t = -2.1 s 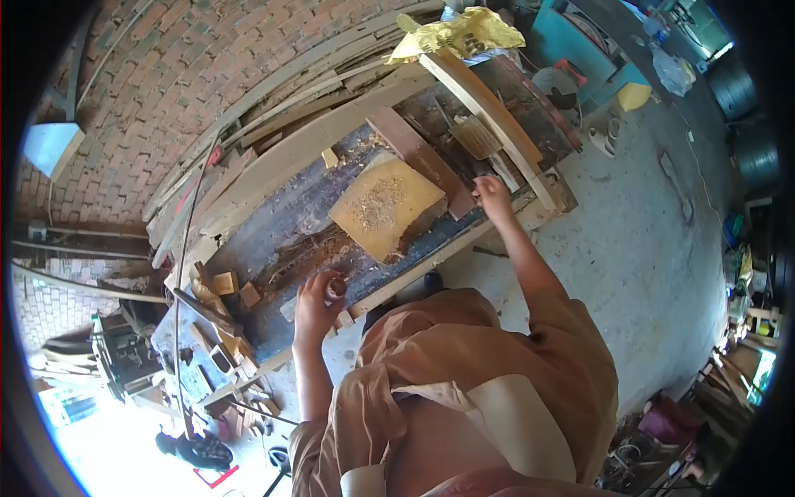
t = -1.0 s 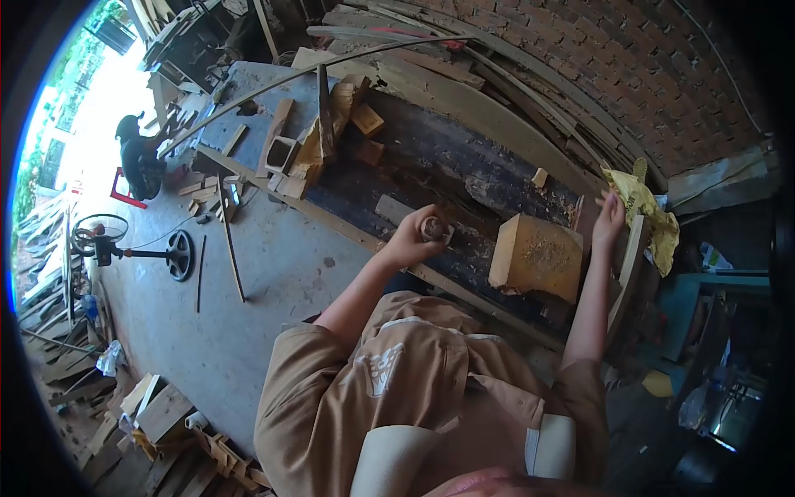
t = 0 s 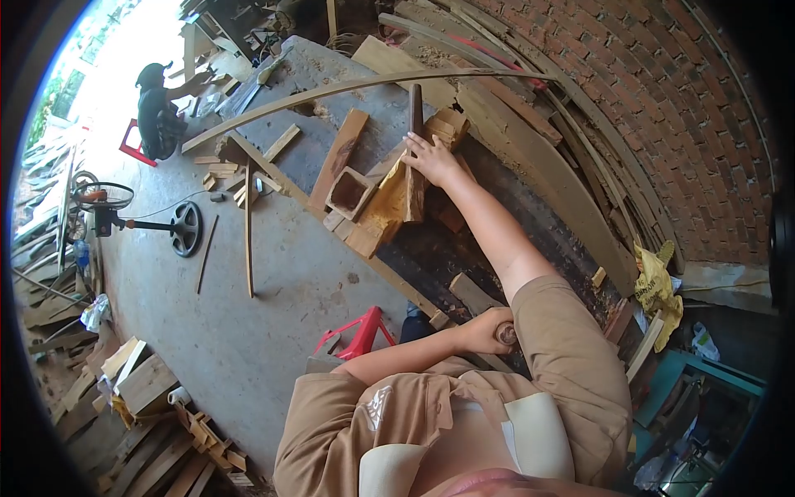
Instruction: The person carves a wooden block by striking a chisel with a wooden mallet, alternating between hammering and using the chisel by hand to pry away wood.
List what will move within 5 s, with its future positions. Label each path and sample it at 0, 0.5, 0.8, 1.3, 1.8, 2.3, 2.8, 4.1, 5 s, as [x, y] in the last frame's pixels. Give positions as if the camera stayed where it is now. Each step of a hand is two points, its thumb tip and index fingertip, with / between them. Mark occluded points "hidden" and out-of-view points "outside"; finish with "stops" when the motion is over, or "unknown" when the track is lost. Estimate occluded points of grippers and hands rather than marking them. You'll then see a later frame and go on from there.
wooden-handled chisel: [507, 333] [514, 339] [524, 340] [553, 332] [556, 335] [551, 332] [558, 326] [565, 337] [546, 351]
long wooden mallet: [415, 157] [473, 162] [663, 285] [649, 390] [606, 351] [604, 348] [604, 346] [602, 357] [601, 361]
left hand: [510, 347]/[522, 327] [521, 354]/[519, 339] [532, 356]/[531, 346] [554, 350]/[552, 339] [555, 349]/[565, 334] [555, 342]/[559, 332] [563, 340]/[560, 326] [567, 355]/[566, 335] [550, 368]/[549, 348]
right hand: [420, 159]/[402, 152] [473, 160]/[468, 140] [641, 281]/[654, 271] [653, 383]/[658, 375] [598, 351]/[612, 346] [596, 346]/[613, 341] [597, 346]/[612, 342] [591, 368]/[611, 368] [592, 366]/[611, 368]

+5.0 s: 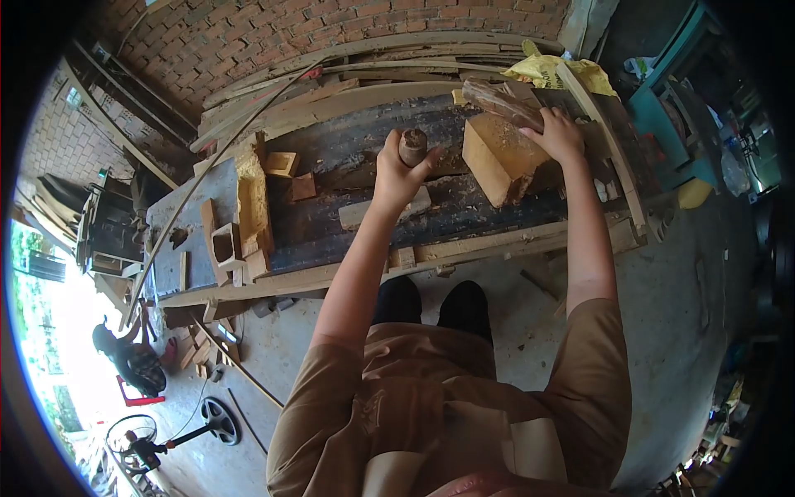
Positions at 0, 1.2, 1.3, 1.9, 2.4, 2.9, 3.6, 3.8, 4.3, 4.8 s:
wooden-handled chisel: [412, 148] [367, 161] [367, 165] [371, 166] [377, 158] [391, 136] [366, 139] [364, 145] [367, 145] [374, 143]
long wooden mallet: [524, 117] [508, 107] stops
left hand: [439, 152]/[416, 145] [395, 159]/[380, 156] [394, 160]/[379, 159] [397, 164]/[381, 160] [401, 155]/[388, 154] [417, 137]/[394, 133] [389, 134]/[377, 132] [389, 138]/[374, 135] [392, 137]/[379, 139] [397, 138]/[387, 138]
right hand: [525, 131]/[545, 112] [507, 122]/[529, 109] [500, 118]/[524, 102] stops

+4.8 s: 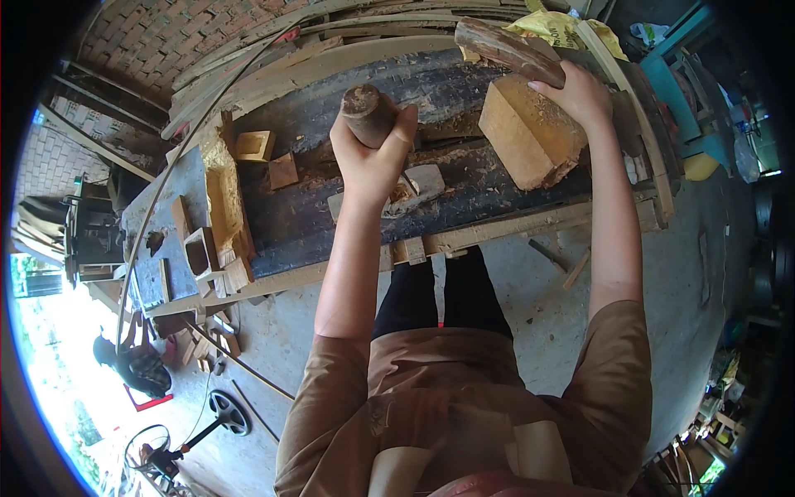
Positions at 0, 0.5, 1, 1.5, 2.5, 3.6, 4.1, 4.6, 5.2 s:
wooden-handled chisel: [371, 121] [376, 114] [434, 110] [474, 125] [480, 131] [480, 128] [471, 121] [479, 126] [464, 138]
long wooden mallet: [534, 65] [533, 64] [548, 72] [629, 154] [574, 186] [578, 175] [612, 174] [578, 101] [564, 103]
left hand: [407, 112]/[391, 112] [410, 103]/[393, 106] [461, 121]/[442, 109] [492, 145]/[475, 125] [498, 156]/[486, 138] [494, 149]/[484, 131] [488, 143]/[479, 126] [495, 147]/[486, 129] [485, 152]/[478, 124]
right hand: [532, 87]/[563, 68] [534, 85]/[561, 69] [553, 101]/[586, 90] [634, 233]/[659, 208] [596, 252]/[618, 229] [585, 254]/[605, 226] [594, 237]/[618, 210] [565, 116]/[601, 113] [463, 133]/[458, 101]

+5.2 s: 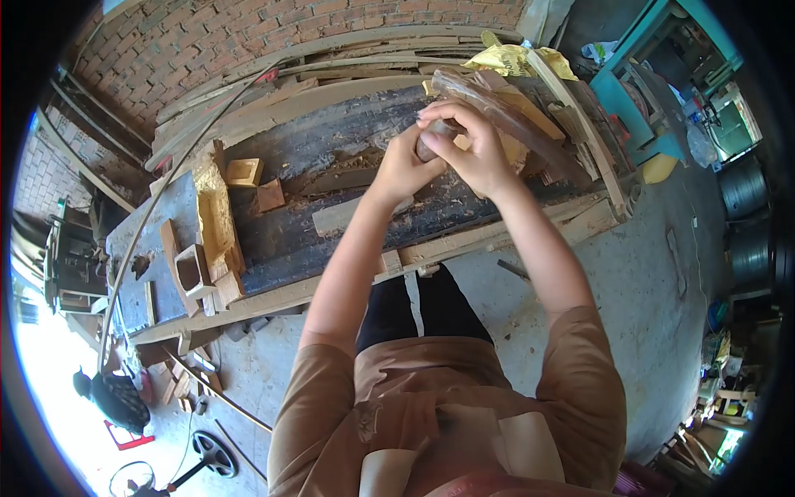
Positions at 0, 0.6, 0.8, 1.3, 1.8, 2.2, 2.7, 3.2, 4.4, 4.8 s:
wooden-handled chisel: [429, 144] [430, 161] [441, 172] [462, 195] [467, 207] [457, 194] [436, 170] [458, 162] [420, 144] [439, 139]
long wooden mallet: [515, 124] [515, 124] [515, 124] [515, 124] [515, 124] [515, 124] [515, 124] [515, 124] [515, 124] [498, 113]
small flat wooden block with carved hollow: [348, 215] [348, 215] [348, 215] [348, 215] [348, 215] [359, 206] [377, 207] [381, 208] [378, 190] [378, 190]
left hand: [446, 155]/[439, 137] [387, 226]/[369, 184] [387, 226]/[369, 184] [386, 225]/[369, 185] [388, 225]/[370, 185] [389, 222]/[365, 191] [411, 220]/[368, 184] [407, 209]/[367, 181] [440, 160]/[424, 125] [458, 148]/[442, 134]
right hand: [428, 134]/[423, 115] [459, 128]/[455, 108] [491, 140]/[486, 120] [523, 181]/[527, 156] [530, 202]/[539, 181] [510, 177]/[520, 157] [484, 140]/[482, 122] [529, 121]/[518, 112] [416, 130]/[417, 101] [496, 115]/[514, 92]

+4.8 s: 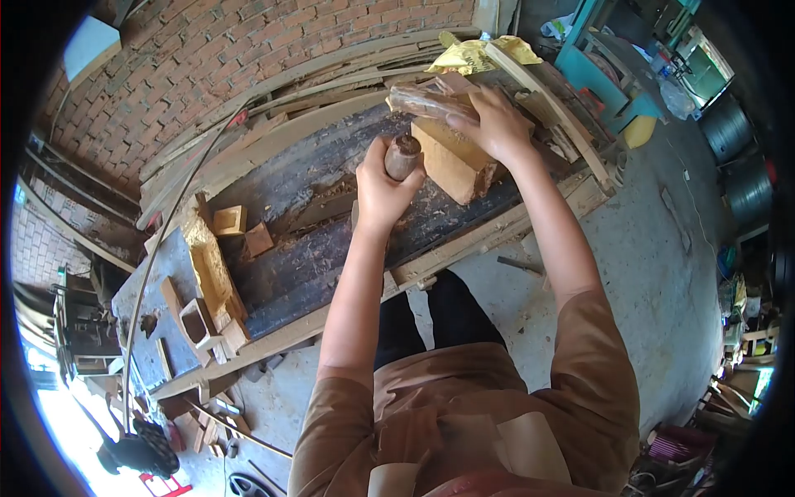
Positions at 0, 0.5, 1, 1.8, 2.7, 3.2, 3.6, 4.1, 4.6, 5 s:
long wooden mallet: [462, 116] [518, 94] [589, 137] [499, 180] [576, 159] [504, 175] [513, 150] [562, 126] [506, 151] [497, 114]
right hand: [456, 121]/[471, 93] [511, 118]/[527, 114] [539, 190]/[552, 158] [525, 232]/[536, 203] [535, 206]/[555, 180] [531, 231]/[541, 198] [535, 202]/[551, 170] [535, 188]/[549, 157] [536, 207]/[546, 174] [505, 153]/[522, 132]

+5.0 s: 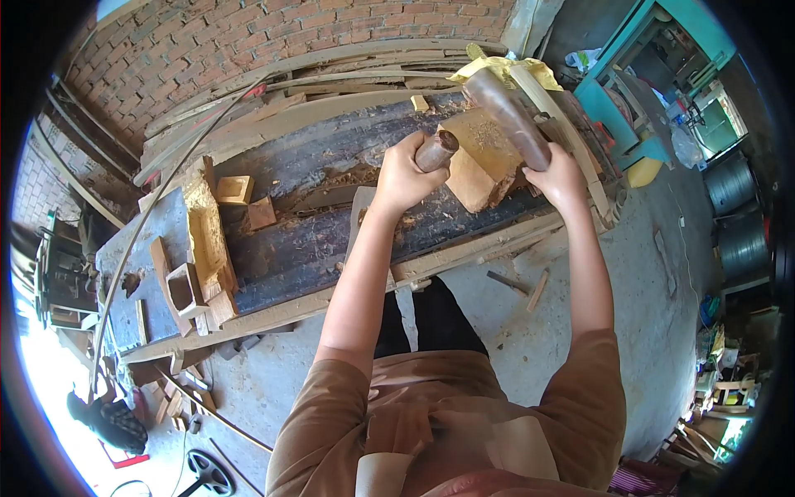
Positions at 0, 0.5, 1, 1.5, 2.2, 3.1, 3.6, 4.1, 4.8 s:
wooden-handled chisel: [432, 153] [432, 155] [424, 155] [410, 164] [430, 184] [451, 203] [447, 200] [442, 194] [423, 173]
long wooden mallet: [522, 132] [503, 124] [519, 137] stops
left hand: [444, 169]/[435, 154] [443, 170]/[433, 152] [439, 173]/[426, 156] [395, 239]/[352, 198] [387, 240]/[352, 200] [392, 241]/[359, 198] [390, 243]/[361, 198] [390, 244]/[360, 199] [395, 238]/[361, 198]
right hand: [526, 169]/[544, 153] [504, 137]/[520, 113] [428, 154]/[426, 128] [434, 134]/[422, 122] [490, 156]/[476, 161] [524, 180]/[515, 184] [517, 171]/[510, 175] [509, 156]/[501, 164] [463, 120]/[452, 141]

